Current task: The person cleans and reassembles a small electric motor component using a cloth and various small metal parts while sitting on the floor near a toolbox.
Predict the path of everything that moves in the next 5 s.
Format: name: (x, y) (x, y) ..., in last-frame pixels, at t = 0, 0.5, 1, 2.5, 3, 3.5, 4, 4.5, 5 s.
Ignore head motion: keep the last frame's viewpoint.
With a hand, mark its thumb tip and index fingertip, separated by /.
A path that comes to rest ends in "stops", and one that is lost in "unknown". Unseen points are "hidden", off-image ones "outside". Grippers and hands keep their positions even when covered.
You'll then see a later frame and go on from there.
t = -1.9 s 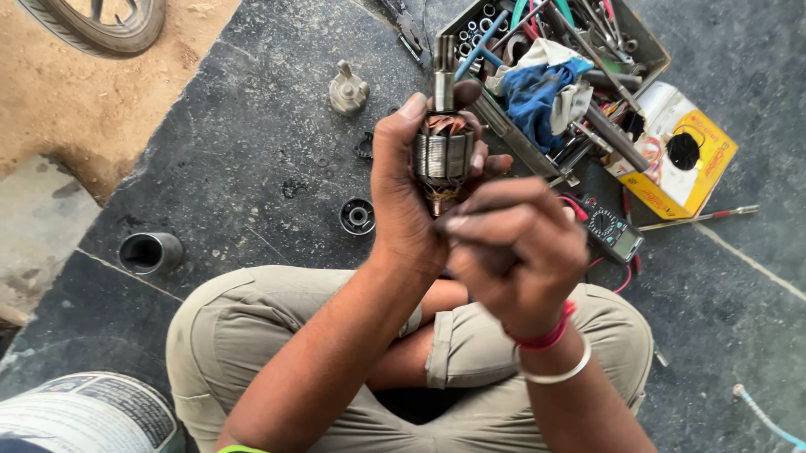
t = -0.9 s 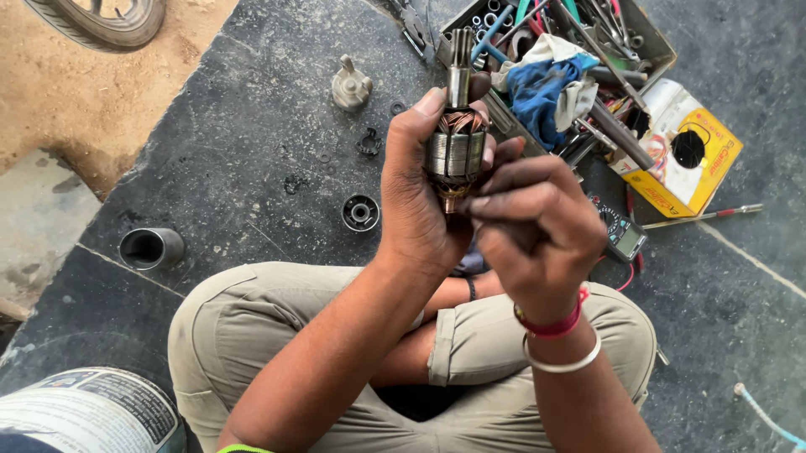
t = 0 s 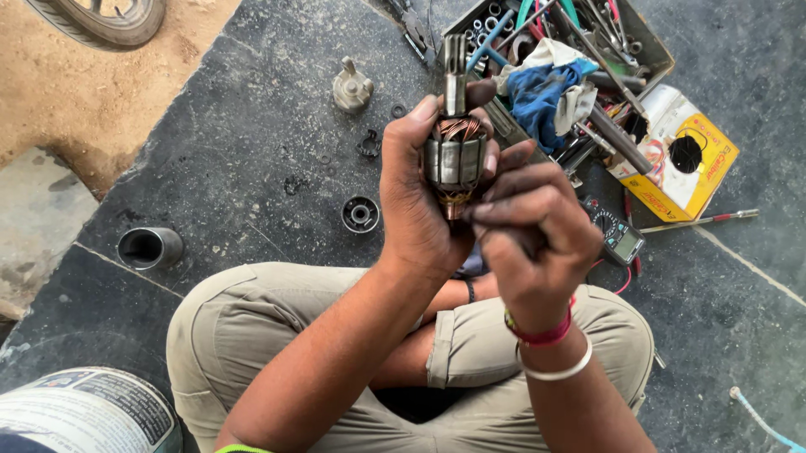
motor armature with copper windings: (455, 155) (452, 160) (444, 155) (455, 157) (457, 154) (457, 152) (464, 151) (458, 152) (402, 95)
small piece of brown sandpaper: (514, 235) (515, 229) (510, 236) (518, 235) (528, 229) (528, 229) (518, 242) (522, 237) (486, 170)
left hand: (415, 108)/(486, 88) (420, 114)/(473, 101) (406, 112)/(448, 93) (430, 110)/(447, 105) (411, 104)/(458, 105) (395, 109)/(468, 106) (439, 111)/(468, 108) (412, 104)/(471, 112) (356, 77)/(414, 36)
right hand: (482, 219)/(488, 220) (485, 225)/(479, 217) (475, 230)/(472, 220) (499, 228)/(491, 219) (495, 223)/(486, 218) (494, 220)/(489, 219) (497, 216)/(489, 205) (494, 216)/(486, 213) (484, 177)/(477, 168)

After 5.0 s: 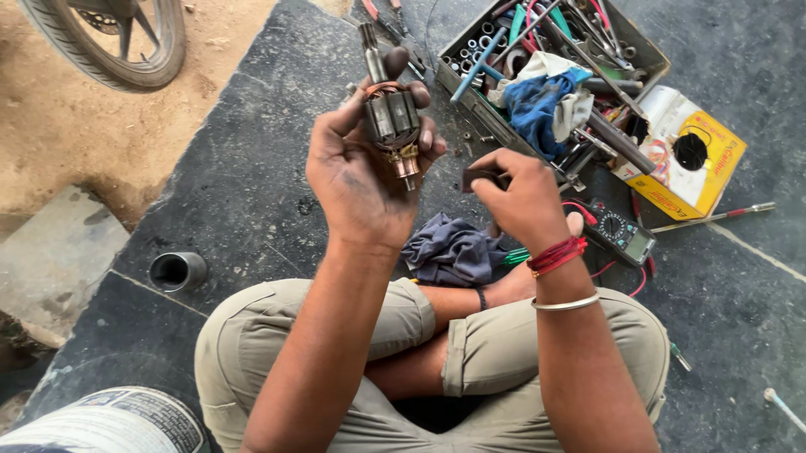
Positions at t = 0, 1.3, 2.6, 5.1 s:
motor armature with copper windings: (392, 117) (403, 125) (380, 118) (336, 175)
small piece of brown sandpaper: (482, 180) (483, 228) (455, 210) (455, 210)
left hand: (348, 104)/(400, 64) (383, 100)/(407, 60) (354, 102)/(376, 62) (320, 154)/(340, 144)
right hand: (483, 187)/(476, 179) (485, 240)/(477, 225) (591, 133)/(587, 128) (488, 227)/(492, 222)

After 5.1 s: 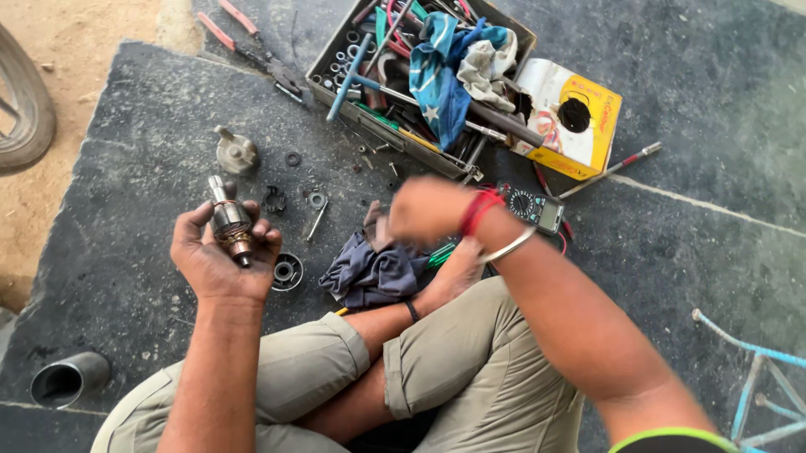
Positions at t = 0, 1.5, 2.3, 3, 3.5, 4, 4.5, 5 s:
blue and white cloth bundle: (456, 73) (456, 73) (324, 77) (439, 50) stops
left hand: (203, 207)/(229, 189) (220, 207)/(248, 188) (216, 203)/(247, 187) (219, 203)/(249, 188) (221, 207)/(248, 191) stops
right hand: (412, 231)/(416, 225) (399, 143)/(410, 141) (358, 120)/(362, 78) (442, 148)/(431, 149) (441, 163)/(425, 159) (430, 165)/(440, 168) (429, 159)/(432, 153) (431, 157)/(432, 150)

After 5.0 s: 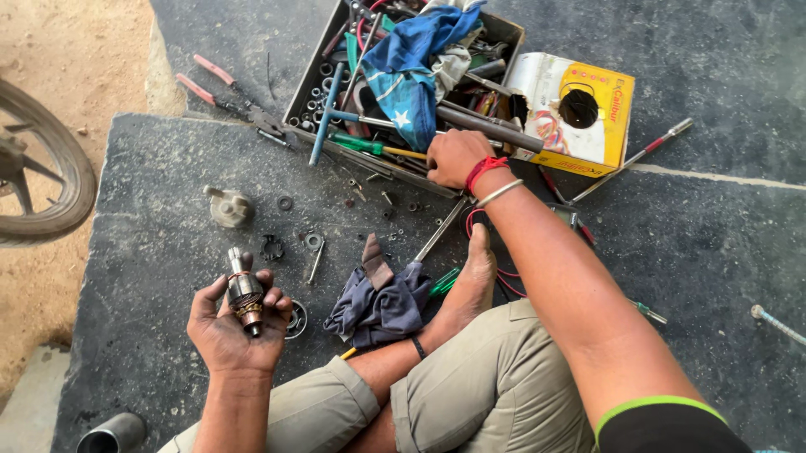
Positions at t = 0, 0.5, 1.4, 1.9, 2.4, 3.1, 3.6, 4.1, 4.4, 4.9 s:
motor armature with copper windings: (246, 293) (249, 296) (249, 304) (237, 311) (241, 314) (314, 306) (314, 311) (319, 312) (334, 308) (347, 311)
blue and white cloth bundle: (416, 70) (416, 70) (416, 70) (416, 70) (416, 70) (473, 71) (373, 61) (335, 108) stops
left hand: (219, 282)/(247, 255) (224, 285)/(253, 259) (225, 289)/(250, 270) (211, 297)/(238, 280) (221, 296)/(244, 284) (300, 288)/(319, 275) (297, 290)/(320, 267) (304, 297)/(324, 270) (318, 295)/(337, 270) (331, 299)/(352, 271)
right hand: (433, 177)/(434, 169) (444, 176)/(429, 172) (436, 234)/(416, 233) (461, 129)/(442, 124) (444, 147)/(435, 135) (499, 59)/(502, 59) (436, 38)/(437, 10) (483, 146)/(495, 114) (512, 126)/(512, 109) (544, 113)/(520, 95)

